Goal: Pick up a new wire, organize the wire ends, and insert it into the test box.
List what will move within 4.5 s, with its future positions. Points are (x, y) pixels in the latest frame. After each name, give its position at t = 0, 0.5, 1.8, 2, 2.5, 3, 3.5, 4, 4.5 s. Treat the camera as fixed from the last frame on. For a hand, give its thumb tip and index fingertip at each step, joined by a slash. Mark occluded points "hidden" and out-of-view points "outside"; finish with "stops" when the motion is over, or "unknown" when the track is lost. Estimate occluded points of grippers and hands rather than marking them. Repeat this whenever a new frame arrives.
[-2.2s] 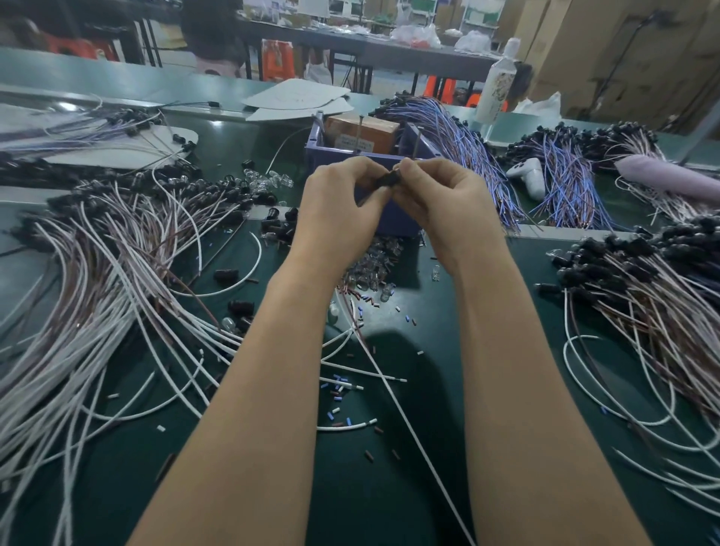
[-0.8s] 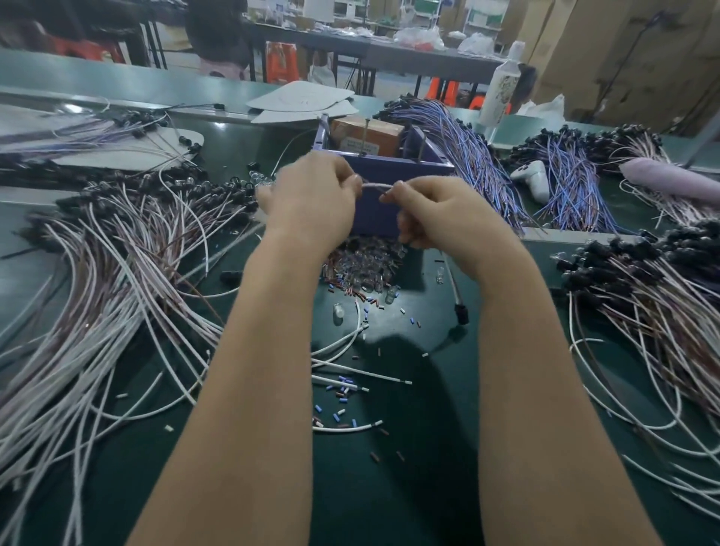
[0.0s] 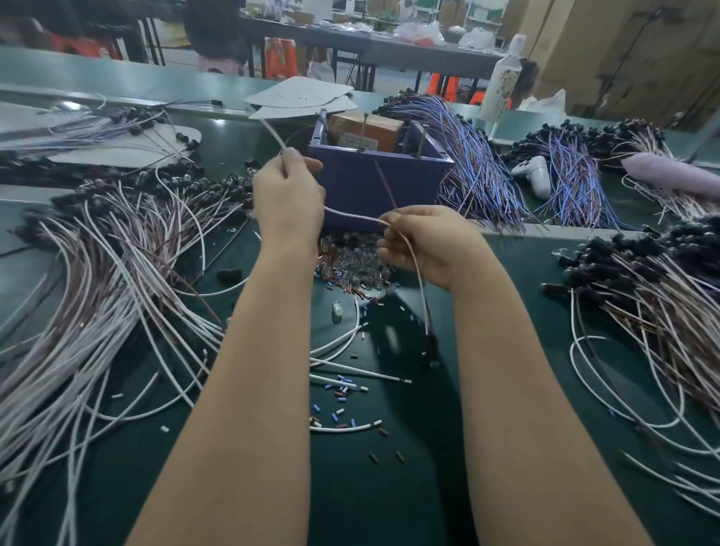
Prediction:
white and brown wire pair with black socket: (385, 223) (388, 279) (418, 284) (384, 280) (348, 270) (347, 276) (364, 266) (362, 282) (384, 287)
left hand: (290, 151)/(325, 170) (359, 217)/(376, 248) (369, 196)/(375, 221) (346, 167)/(350, 193) (287, 67)/(310, 60) (334, 126)/(352, 155) (329, 179)/(332, 203) (316, 169)/(321, 190) (326, 175)/(330, 196)
right hand: (385, 215)/(376, 222) (437, 206)/(436, 185) (431, 205)/(424, 175) (392, 217)/(401, 189) (338, 212)/(341, 212) (357, 219)/(356, 214) (391, 202)/(411, 175) (406, 199)/(417, 173) (414, 198)/(416, 173)

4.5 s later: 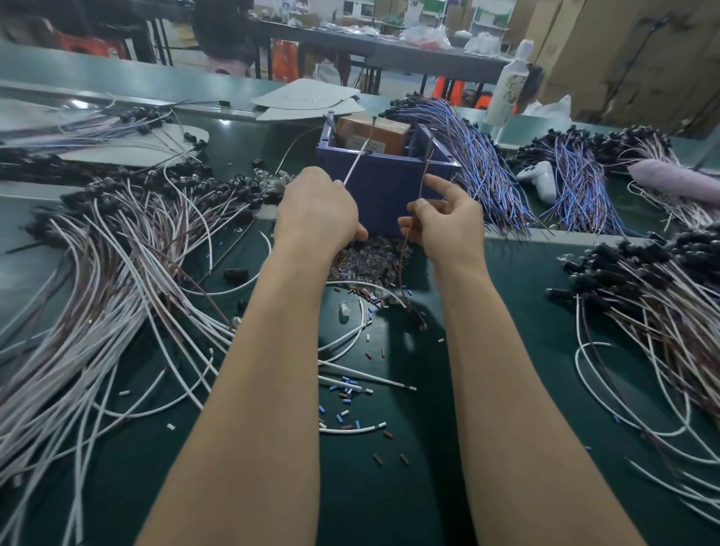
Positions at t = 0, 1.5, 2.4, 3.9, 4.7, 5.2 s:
white and brown wire pair with black socket: (388, 289) (398, 294) (378, 250) (369, 194) (365, 202) (371, 200)
left hand: (333, 179)/(336, 199) (357, 185)/(359, 209) (414, 331)/(413, 307) (378, 202)/(372, 202) (368, 213)/(370, 197) (373, 211)/(375, 196)
right hand: (419, 202)/(422, 178) (428, 203)/(416, 178) (452, 211)/(436, 200) (427, 205)/(417, 225) (397, 209)/(394, 209) (382, 190)/(385, 181)

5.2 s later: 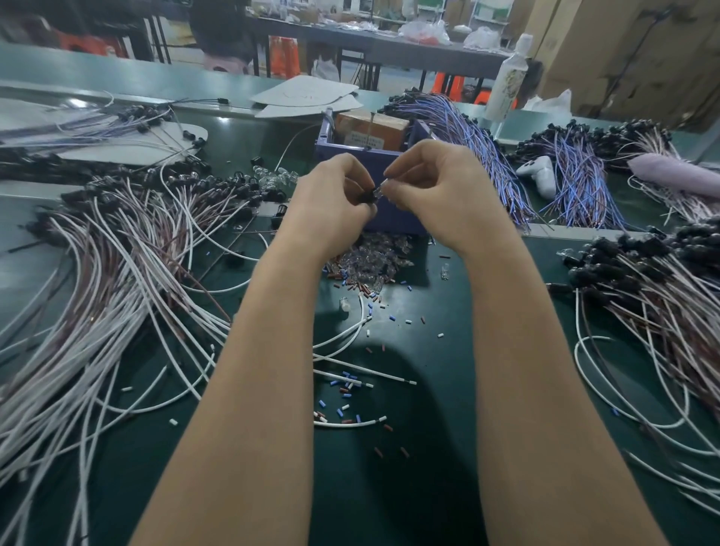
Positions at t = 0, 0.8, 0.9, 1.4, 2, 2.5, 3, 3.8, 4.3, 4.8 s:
white and brown wire pair with black socket: (370, 196) (399, 175) (398, 179) (406, 174) (372, 180) (348, 219) (418, 203) (384, 194) (375, 201) (338, 280)
small clear glass bulb: (380, 190) (406, 169) hidden hidden hidden hidden hidden hidden hidden hidden
left hand: (373, 207)/(374, 192) (400, 183)/(394, 183) (401, 187)/(392, 187) (408, 181)/(403, 187) (396, 162)/(402, 226) (321, 122)/(351, 143) (424, 207)/(432, 241) (361, 204)/(363, 198) (344, 211)/(365, 217) (358, 128)/(359, 126)
right hand: (381, 186)/(385, 177) (406, 166)/(409, 168) (405, 173)/(409, 176) (409, 167)/(405, 175) (444, 167)/(440, 175) (372, 226)/(384, 265) (493, 152)/(471, 149) (394, 207)/(392, 211) (430, 173)/(416, 179) (349, 201)/(346, 206)

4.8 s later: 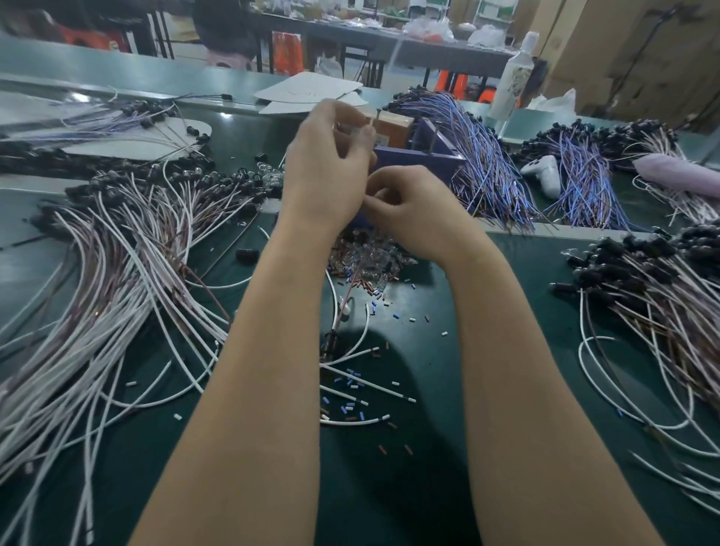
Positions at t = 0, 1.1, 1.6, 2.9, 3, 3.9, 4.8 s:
white and brown wire pair with black socket: (343, 276) (374, 280) (372, 280) (387, 282) stops
left hand: (366, 123)/(366, 121) (353, 194)/(361, 212) (355, 195)/(362, 214) (365, 195)/(372, 217) (367, 195)/(374, 218) (370, 195)/(377, 207) (372, 195)/(377, 206)
right hand: (355, 197)/(352, 202) (428, 200)/(425, 197) (423, 203)/(420, 202) (436, 190)/(430, 170) stops

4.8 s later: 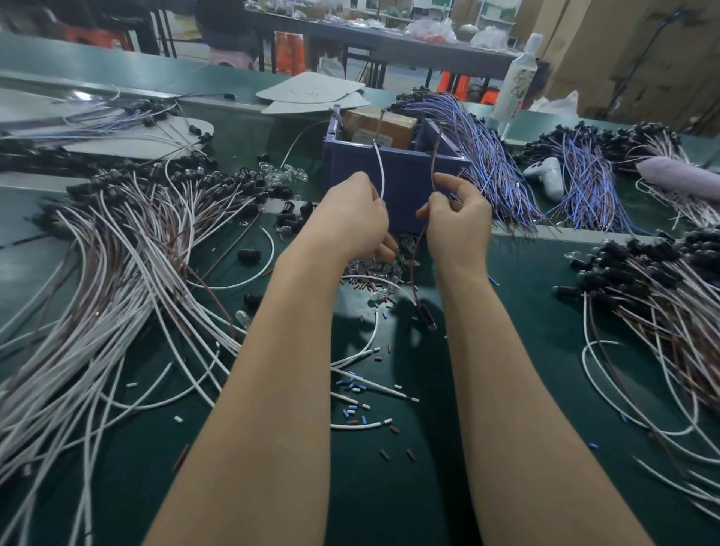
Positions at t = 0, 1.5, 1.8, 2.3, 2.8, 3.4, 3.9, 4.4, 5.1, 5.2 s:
white and brown wire pair with black socket: (394, 285) (371, 199) (395, 185) (412, 185) (413, 188) (392, 185) (384, 197) (383, 194) (402, 193) (404, 187)
small clear glass bulb: hidden (452, 273) (452, 273) (452, 273) (452, 273) hidden hidden (396, 186) (409, 187) (411, 181)
left hand: (375, 197)/(380, 208) (431, 246)/(426, 246) (396, 185)/(395, 187) (414, 192)/(412, 193) (416, 188)/(411, 191) (400, 192)/(397, 190) (390, 207)/(389, 193) (387, 206)/(384, 192) (405, 204)/(406, 197) (408, 195)/(407, 190)
right hand: (438, 195)/(432, 174) (455, 199)/(443, 199) (402, 184)/(399, 192) (417, 177)/(415, 192) (418, 181)/(414, 193) (419, 223)/(414, 225) (450, 264)/(442, 260) (403, 186)/(401, 177) (413, 188)/(407, 183) (415, 178)/(411, 176)

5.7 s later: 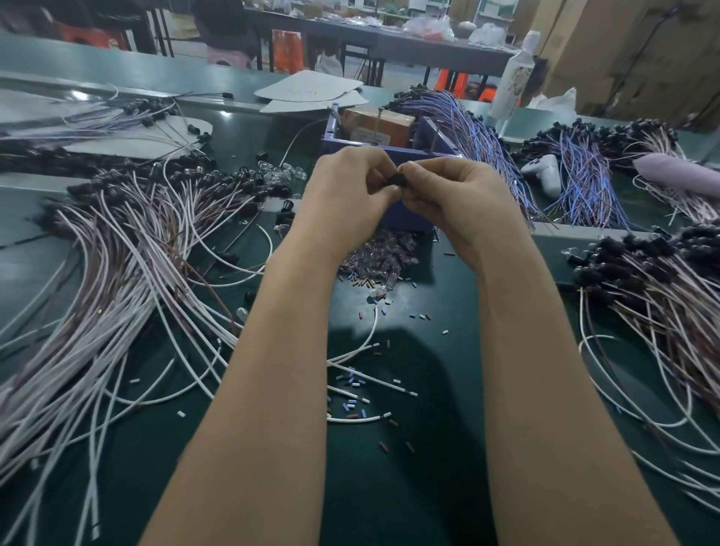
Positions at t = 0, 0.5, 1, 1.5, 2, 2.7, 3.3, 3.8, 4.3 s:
white and brown wire pair with black socket: (396, 179) (382, 165) (396, 202) (403, 199) (405, 227) (399, 242) (405, 243) (401, 244) (395, 225)
left hand: (397, 187)/(397, 181) (364, 139)/(389, 162) (402, 163)/(404, 200) (390, 192)/(407, 211) (356, 181)/(362, 188) (353, 181)/(353, 169) (363, 190)/(371, 176) (362, 191)/(374, 177) (364, 196)/(377, 186)
right hand: (400, 171)/(400, 173) (446, 188)/(434, 190) (427, 136)/(396, 160) (483, 170)/(478, 162) (521, 186)/(533, 160) (451, 202)/(429, 180) (449, 200)/(431, 183) (451, 201)/(431, 184) (463, 186)/(460, 163)

